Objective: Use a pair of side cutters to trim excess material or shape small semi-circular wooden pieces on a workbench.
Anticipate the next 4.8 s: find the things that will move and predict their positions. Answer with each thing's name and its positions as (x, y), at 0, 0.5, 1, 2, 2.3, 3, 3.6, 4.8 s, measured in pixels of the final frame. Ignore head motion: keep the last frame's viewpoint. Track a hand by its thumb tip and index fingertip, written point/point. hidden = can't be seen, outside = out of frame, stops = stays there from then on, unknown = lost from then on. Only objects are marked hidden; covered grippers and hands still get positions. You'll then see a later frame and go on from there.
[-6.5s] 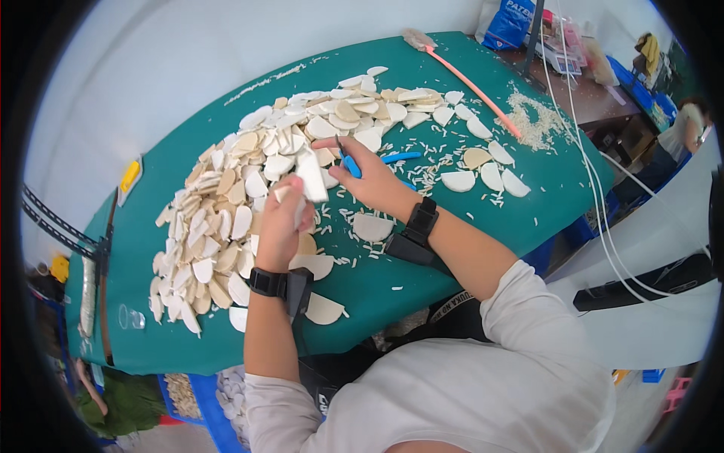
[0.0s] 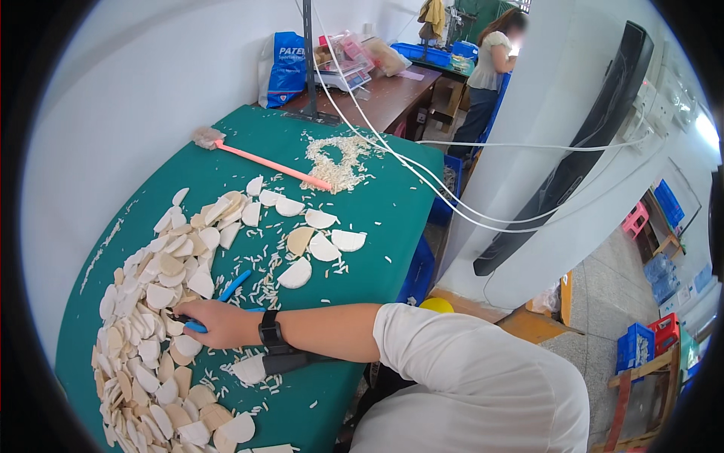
blue-handled side cutters: (190, 324) (186, 316) (179, 333) (195, 336) (195, 340) (192, 342) (191, 344) (201, 333)
small stack of semicircular wooden pieces: hidden hidden (146, 379) (179, 374) (182, 374) (181, 376) (178, 377) (173, 380)
right hand: (187, 330)/(177, 314) (187, 318)/(178, 302) (190, 342)/(187, 328) (194, 349)/(185, 335) (197, 351)/(186, 335) (194, 349)/(190, 337) (195, 349)/(191, 337) (204, 348)/(192, 329)

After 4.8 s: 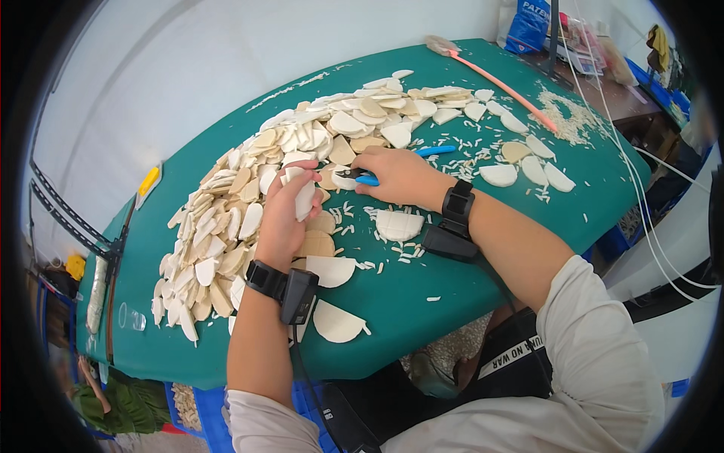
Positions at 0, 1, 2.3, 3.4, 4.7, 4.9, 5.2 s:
blue-handled side cutters: (364, 178) (358, 168) (356, 176) (348, 182) stops
left hand: (310, 177)/(315, 167) (323, 165)/(324, 155) (324, 184)/(327, 181) (328, 189)/(321, 177) (326, 186)/(314, 177) (326, 186)/(322, 179) (324, 186)/(322, 182)
right hand: (357, 191)/(358, 171) (346, 175)/(339, 151) (353, 186)/(349, 169) (355, 186)/(351, 175) (352, 193)/(351, 178) (351, 193)/(352, 178) (343, 195)/(352, 186)

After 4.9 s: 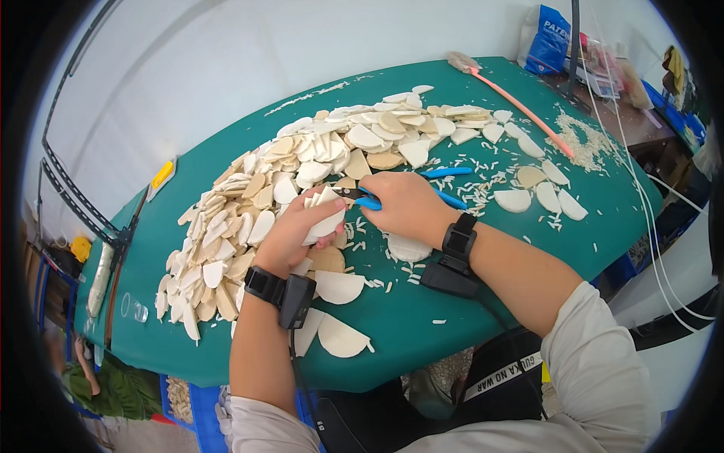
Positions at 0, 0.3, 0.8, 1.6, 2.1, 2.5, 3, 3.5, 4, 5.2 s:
blue-handled side cutters: (364, 199) (363, 201) (369, 197) (371, 181) (367, 190) (366, 192) (367, 195) (379, 178) (381, 180) (374, 183)
small stack of semicircular wooden pieces: (324, 215) (321, 216) (330, 215) (313, 198) (323, 205) (322, 202) (322, 202) (330, 219) (330, 224) (338, 230)
left hand: (341, 201)/(337, 192) (339, 200)/(337, 195) (346, 205)/(336, 193) (319, 200)/(310, 181) (329, 209)/(320, 189) (334, 209)/(323, 189) (337, 209)/(324, 190) (353, 213)/(339, 207) (347, 200)/(345, 221) (358, 212)/(352, 227)
right hand: (365, 208)/(367, 194) (357, 210)/(367, 202) (362, 208)/(367, 195) (350, 192)/(349, 161) (348, 206)/(339, 174) (349, 204)/(340, 171) (351, 209)/(343, 175) (357, 188)/(354, 157) (355, 191)/(353, 162) (350, 196)/(350, 171)

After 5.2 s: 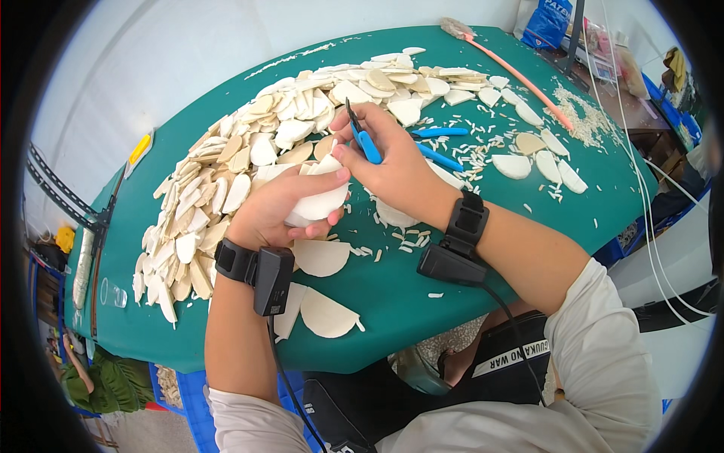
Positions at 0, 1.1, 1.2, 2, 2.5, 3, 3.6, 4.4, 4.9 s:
blue-handled side cutters: (363, 138) (388, 111) (388, 111) (366, 128) (369, 126) (356, 150) stops
small stack of semicircular wooden pieces: (321, 190) (330, 183) (329, 181) (308, 167) (302, 161) (285, 151) (288, 154) stops
white semicircular wooden piece: hidden (356, 197) (351, 206) (356, 212) stops
left hand: (345, 169)/(338, 187) (364, 179)/(334, 178) (363, 178)/(335, 179) (336, 162)/(342, 139) (332, 150)/(331, 155) (311, 134)/(314, 139) (319, 141)/(317, 140) (320, 145)/(319, 142) (321, 148)/(318, 146)
right hand: (335, 153)/(336, 125) (359, 124)/(364, 104) (358, 125)/(363, 105) (345, 149)/(340, 116) (346, 143)/(339, 109) (353, 166)/(356, 150) (354, 165)/(355, 150) (356, 165)/(358, 151) (359, 165)/(363, 156)

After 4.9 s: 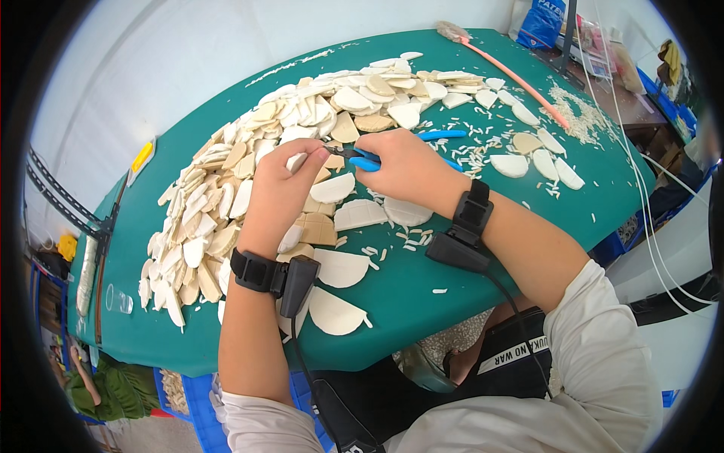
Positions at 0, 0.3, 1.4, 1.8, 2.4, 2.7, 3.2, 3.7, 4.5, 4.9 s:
blue-handled side cutters: (360, 159) (358, 164) (358, 170) (374, 136) (357, 159) (364, 147) (355, 157) (362, 150) (350, 157) (347, 159)
small stack of semicircular wooden pieces: (296, 162) (295, 166) (294, 171) (291, 167) (316, 179) (326, 193) (307, 168) (298, 161) outside hidden
left hand: (325, 154)/(322, 152) (323, 158)/(320, 157) (320, 167)/(317, 165) (315, 158)/(314, 160) (337, 180)/(333, 178) (338, 196)/(335, 194) (337, 163)/(336, 169) (332, 158)/(332, 163) (459, 328)/(467, 307) unknown
right hand: (362, 169)/(364, 160) (362, 171)/(366, 165) (359, 177)/(365, 171) (355, 143)/(353, 117) (344, 170)/(335, 141) (349, 157)/(343, 128) (344, 166)/(334, 136) (350, 159)/(340, 131) (353, 160)/(344, 127) (346, 169)/(336, 137)

